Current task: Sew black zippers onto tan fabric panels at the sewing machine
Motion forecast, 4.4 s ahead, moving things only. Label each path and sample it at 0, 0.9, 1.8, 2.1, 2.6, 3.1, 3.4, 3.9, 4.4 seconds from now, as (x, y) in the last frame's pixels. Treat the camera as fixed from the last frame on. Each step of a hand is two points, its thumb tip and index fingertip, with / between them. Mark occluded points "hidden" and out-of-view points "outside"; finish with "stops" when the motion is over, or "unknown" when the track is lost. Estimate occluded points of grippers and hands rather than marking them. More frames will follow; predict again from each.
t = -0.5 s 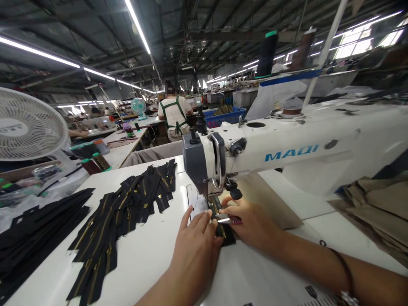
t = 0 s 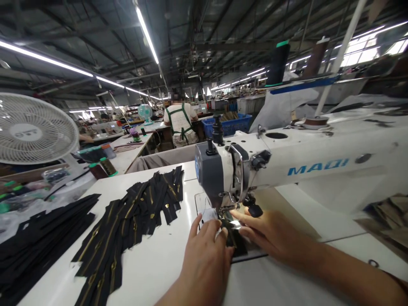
tan fabric panel with black zipper: (271, 211) (274, 207) (269, 218) (270, 212) (267, 204) (265, 205) (267, 206) (265, 202) (265, 200)
thread snips: (237, 224) hidden (243, 258) (244, 255) (237, 235) (241, 242) (240, 244) (236, 241) (236, 237)
left hand: (227, 247)/(233, 237) (224, 241)/(232, 230) (228, 251)/(234, 247) (229, 247)/(236, 253) (224, 228)/(229, 232) (208, 264)/(207, 270) (221, 239)/(229, 230) stops
right hand: (240, 228)/(232, 223) (235, 221)/(234, 223) (255, 253)/(233, 242) (254, 251)/(234, 243) (243, 231)/(228, 227) (251, 237)/(233, 234) (253, 241)/(231, 234) (248, 235)/(228, 226) (246, 232)/(226, 224)

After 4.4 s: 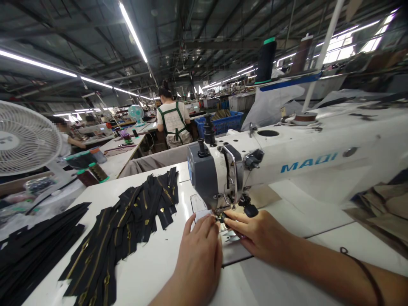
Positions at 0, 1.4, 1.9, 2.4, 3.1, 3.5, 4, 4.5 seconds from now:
tan fabric panel with black zipper: (260, 198) (277, 253) (282, 263) (282, 269) (286, 279) (290, 281) (283, 269) (278, 262)
thread snips: (233, 237) (271, 305) hidden hidden hidden hidden hidden hidden
left hand: (216, 240)/(226, 228) (228, 248)/(228, 230) (234, 252)/(230, 233) (233, 247)/(233, 232) (231, 246)/(229, 233) (231, 243)/(228, 231) (228, 240)/(226, 228) (228, 243)/(229, 230)
right hand: (243, 231)/(224, 225) (267, 294)/(247, 258) (231, 217)/(230, 219) (230, 217)/(229, 218) (228, 217)/(228, 216) (229, 213)/(230, 216) unknown

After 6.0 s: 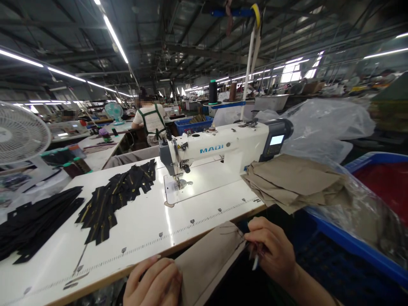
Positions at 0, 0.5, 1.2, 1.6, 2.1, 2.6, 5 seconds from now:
tan fabric panel with black zipper: (209, 263) (203, 293) outside (181, 298) (186, 299) outside hidden
thread snips: (256, 258) (237, 234) (237, 233) (230, 228) (207, 254) (213, 271) hidden
left hand: (172, 278)/(179, 283) (174, 277)/(179, 263) (152, 276)/(161, 273) (151, 281)/(164, 275) (180, 301)/(183, 270) (189, 280)/(193, 294) unknown
right hand: (251, 236)/(247, 243) (221, 251)/(223, 242) (224, 230)/(229, 245) (216, 225)/(209, 231) (191, 249)/(197, 267) (211, 274)/(211, 264) unknown

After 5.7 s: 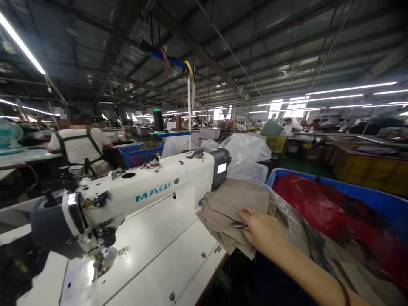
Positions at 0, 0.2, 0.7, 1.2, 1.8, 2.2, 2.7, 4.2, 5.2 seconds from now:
thread snips: (240, 225) (235, 221) hidden hidden outside (195, 305) outside outside outside
tan fabric panel: (236, 202) (234, 201) outside outside (143, 299) (144, 299) (157, 283) (156, 291) (157, 289)

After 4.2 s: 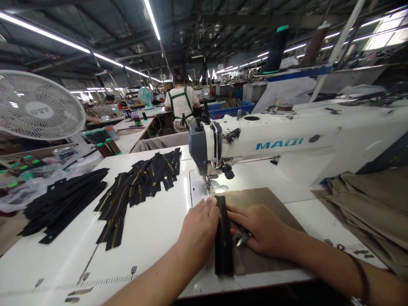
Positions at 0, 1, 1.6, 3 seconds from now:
tan fabric panel: (261, 225) (262, 224) (260, 226) (260, 214)
black zipper with gold teeth: (223, 235) (227, 238) (226, 232) (224, 227)
left hand: (221, 217)/(222, 211) (218, 227)/(225, 204) (232, 250)/(222, 203) (223, 246)/(222, 208)
right hand: (235, 229)/(218, 212) (238, 226)/(218, 210) (236, 227)/(220, 209) (232, 249)/(219, 210)

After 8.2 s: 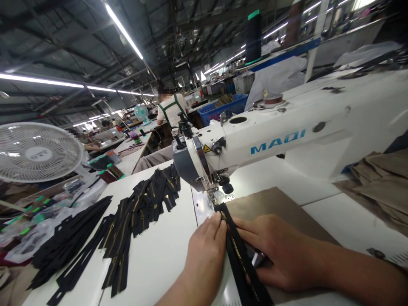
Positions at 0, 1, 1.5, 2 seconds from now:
tan fabric panel: (277, 234) (276, 218) stops
black zipper with gold teeth: (238, 253) (228, 227) (230, 222) (228, 227)
black slotted fabric strip: (240, 255) (230, 229) (229, 222) (229, 229)
left hand: (221, 232)/(227, 223) (213, 229)/(223, 219) unknown
right hand: (251, 272)/(221, 237) (244, 241)/(226, 222) (241, 237)/(232, 225) (242, 241)/(228, 221)

